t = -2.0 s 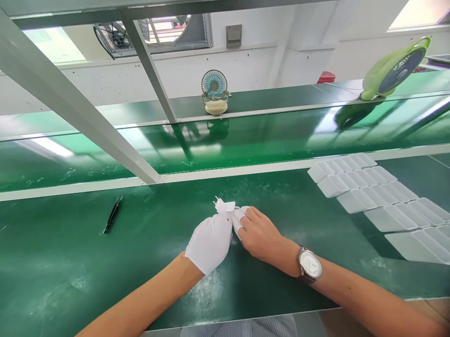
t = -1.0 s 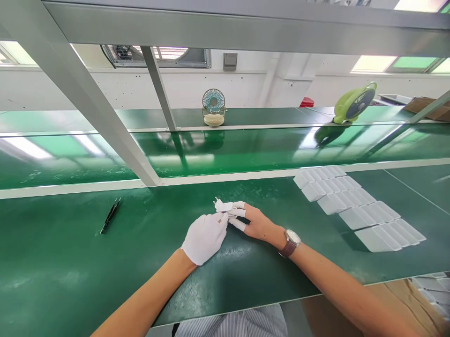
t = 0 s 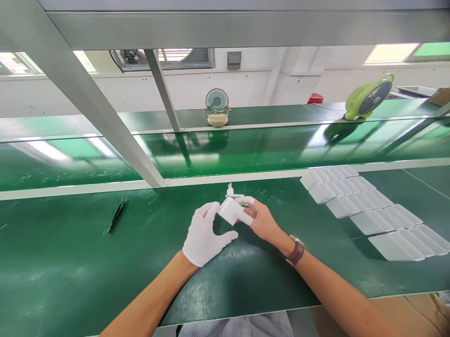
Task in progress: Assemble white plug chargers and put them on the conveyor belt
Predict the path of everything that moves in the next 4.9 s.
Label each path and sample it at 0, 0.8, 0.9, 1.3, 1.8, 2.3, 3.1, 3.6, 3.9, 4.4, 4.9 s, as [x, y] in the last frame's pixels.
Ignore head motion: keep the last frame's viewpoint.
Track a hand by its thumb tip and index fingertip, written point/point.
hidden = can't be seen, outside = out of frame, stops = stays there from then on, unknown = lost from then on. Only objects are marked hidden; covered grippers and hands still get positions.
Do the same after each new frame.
white plug charger: [230, 208] [228, 224] [229, 225] [229, 226] [225, 223] [227, 210] [225, 211] [229, 210] [226, 222] stops
left hand: [229, 231]/[219, 205] [233, 234]/[228, 220] [233, 234]/[228, 225] [235, 239]/[226, 211] [231, 239]/[217, 206] [227, 229]/[222, 206] [226, 222]/[223, 214] [232, 229]/[222, 202] [231, 232]/[224, 206] [232, 235]/[222, 204] [233, 237]/[227, 209]
right hand: [236, 213]/[232, 203] [230, 221]/[221, 219] [231, 222]/[223, 221] [230, 227]/[221, 224] [230, 224]/[222, 227] [235, 216]/[231, 208] [234, 222]/[223, 214] [234, 214]/[229, 203] [231, 217]/[220, 216] stops

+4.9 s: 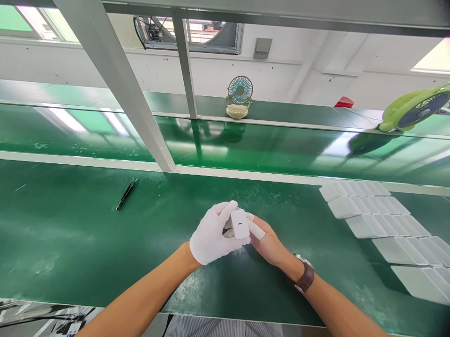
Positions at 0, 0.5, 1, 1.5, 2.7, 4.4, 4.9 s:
white plug charger: [239, 224] [238, 206] [239, 200] [237, 202] [237, 201] [237, 201] [235, 211]
left hand: [244, 237]/[241, 207] [237, 219]/[241, 207] [236, 214]/[239, 214] [235, 214]/[237, 217] [232, 216]/[236, 222] [230, 210]/[227, 198] [235, 220]/[237, 206]
right hand: [244, 219]/[230, 215] [244, 218]/[241, 204] [252, 219]/[249, 223] [254, 221]/[250, 230] [244, 219]/[244, 212] [243, 224]/[245, 208] [248, 222]/[245, 224]

